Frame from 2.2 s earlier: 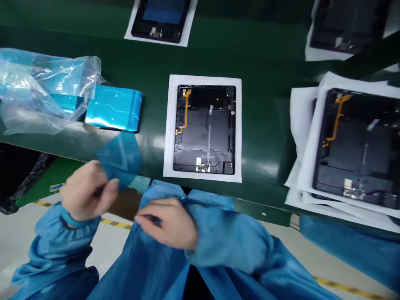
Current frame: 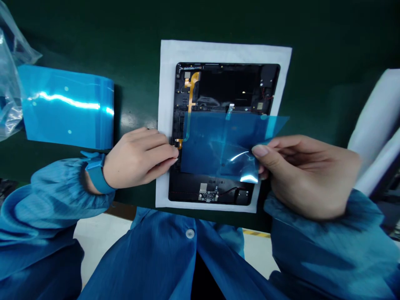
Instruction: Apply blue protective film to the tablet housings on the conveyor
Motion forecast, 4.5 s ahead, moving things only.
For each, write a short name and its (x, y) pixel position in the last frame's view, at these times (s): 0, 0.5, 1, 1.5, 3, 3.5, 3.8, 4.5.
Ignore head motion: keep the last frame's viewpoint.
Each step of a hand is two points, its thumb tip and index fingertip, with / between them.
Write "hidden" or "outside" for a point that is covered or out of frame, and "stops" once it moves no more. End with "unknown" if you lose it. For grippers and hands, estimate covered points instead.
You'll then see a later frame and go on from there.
black tablet housing on white sheet: (222, 133) (222, 133) (222, 133) (222, 133) (222, 133) (222, 133) (222, 133) (218, 152)
blue protective film: (225, 147) (221, 145) (220, 144) (219, 145) (212, 146) (212, 146) (212, 146) (221, 151)
left hand: (175, 159)/(173, 157) (174, 158)/(173, 157) (174, 158)/(173, 157) (175, 158)/(173, 158) (180, 173)/(185, 102) (181, 175)/(184, 100) (180, 177)/(183, 100) (212, 69)/(206, 54)
right hand: (249, 148)/(257, 146) (248, 146)/(252, 146) (246, 146)/(250, 147) (245, 149)/(249, 149) (183, 185)/(184, 138) (190, 186)/(195, 142) (220, 172)/(222, 132) (253, 170)/(255, 146)

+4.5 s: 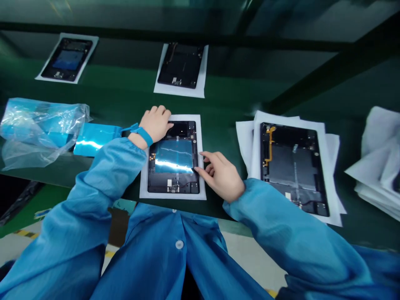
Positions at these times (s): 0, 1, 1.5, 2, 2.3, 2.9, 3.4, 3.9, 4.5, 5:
black tablet housing on white sheet: (174, 157) (230, 63) (214, 67) stops
black tablet housing on white sheet: (181, 65) (181, 65) (169, 73) (158, 81) (152, 84) (178, 161) (179, 157) stops
blue protective film: (174, 156) (229, 70) (213, 71) stops
blue protective film: hidden hidden hidden hidden hidden (104, 142) (101, 142) (79, 159) (67, 169) (93, 180)
pale blue backing sheet: hidden hidden hidden hidden hidden hidden hidden (105, 154) (138, 182) (110, 210)
left hand: (169, 123)/(168, 118) (149, 70)/(145, 72) unknown
right hand: (197, 168)/(196, 156) (258, 63)/(250, 78) (197, 98)/(194, 101) (174, 114)/(172, 115) (194, 97)/(176, 111) (195, 162)/(195, 162) (175, 166)/(178, 162) (88, 196)/(104, 162) (144, 202)/(151, 197) (109, 225)/(112, 227)

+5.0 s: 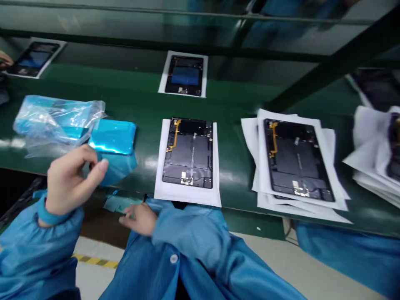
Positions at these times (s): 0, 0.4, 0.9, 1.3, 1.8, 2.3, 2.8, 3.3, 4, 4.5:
blue protective film: (116, 165) (185, 168) (197, 159) (204, 146) (199, 149) (198, 150) (198, 150) (197, 150) stops
left hand: (106, 166)/(97, 173) (192, 196)/(190, 197) (187, 149)/(185, 151) (166, 166)/(167, 160) (171, 176)/(171, 169) (170, 172)/(169, 165) stops
right hand: (122, 219)/(125, 222) (192, 182)/(182, 183) (209, 158)/(212, 155) (214, 145)/(223, 149) (209, 147)/(215, 148) (208, 149)/(214, 149) (208, 149)/(214, 149) (207, 148)/(212, 148) stops

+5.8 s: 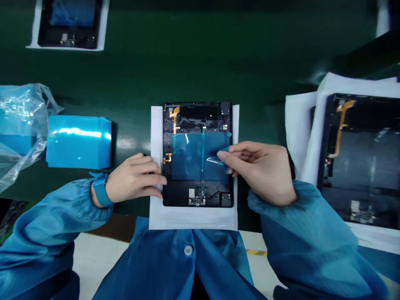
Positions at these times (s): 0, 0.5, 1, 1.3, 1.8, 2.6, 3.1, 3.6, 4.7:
black tablet housing on white sheet: (198, 154) (198, 154) (198, 154) (198, 154) (198, 154) (198, 154) (198, 154) (191, 163) outside
blue protective film: (200, 157) (198, 156) (198, 156) (198, 156) (198, 156) (198, 156) (198, 156) (194, 163) outside
left hand: (165, 196)/(165, 181) (171, 161)/(177, 155) (194, 155)/(222, 153) (173, 174)/(175, 119) (173, 179)/(174, 122) (169, 186)/(173, 120) (172, 164)/(172, 119) (191, 108)/(185, 109) (155, 116)/(155, 104)
right hand: (216, 154)/(224, 156) (225, 148)/(233, 143) (235, 144)/(235, 144) (185, 171)/(183, 147) (177, 194)/(177, 157) (206, 163)/(212, 134) (222, 204)/(214, 179) (227, 163)/(226, 148) outside/(213, 14)

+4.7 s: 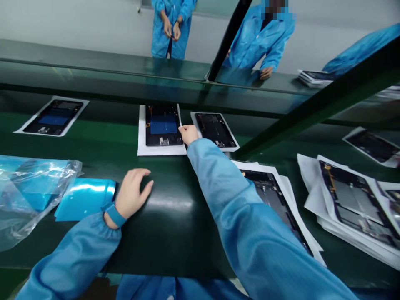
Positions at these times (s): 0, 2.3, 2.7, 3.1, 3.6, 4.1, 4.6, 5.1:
black tablet housing on white sheet: (164, 125) (117, 155) stops
black tablet housing on white sheet: (216, 130) (189, 177) (184, 200) stops
blue protective film: (164, 125) (140, 151) stops
blue protective film: hidden hidden (92, 199) (96, 200) (145, 219) (152, 240) (108, 184) (105, 214)
pale blue backing sheet: hidden hidden hidden hidden hidden hidden (149, 262) (96, 280)
left hand: (149, 181)/(150, 174) (161, 192)/(161, 192) (118, 197)/(109, 198) (109, 198)/(97, 201) (137, 226)/(129, 233) (158, 234)/(148, 240) (80, 193)/(69, 192) (92, 221)/(77, 224)

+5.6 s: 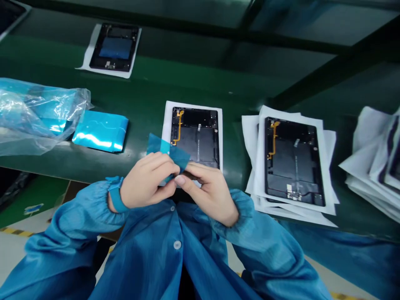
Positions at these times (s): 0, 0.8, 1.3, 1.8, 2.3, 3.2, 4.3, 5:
blue protective film: (168, 155) (190, 144) (201, 141) (201, 144) (201, 144) (199, 143) stops
left hand: (177, 177)/(178, 179) (175, 137)/(164, 140) (174, 162)/(173, 160) (174, 162)/(172, 160) (174, 162)/(173, 159) (174, 162)/(172, 160) (179, 144)/(188, 142) (179, 146)/(182, 118)
right hand: (175, 175)/(173, 178) (202, 144)/(206, 148) (211, 140)/(218, 143) (213, 144)/(217, 145) (212, 144)/(217, 146) (210, 144)/(215, 147) (218, 131)/(214, 144) (193, 150)/(190, 142)

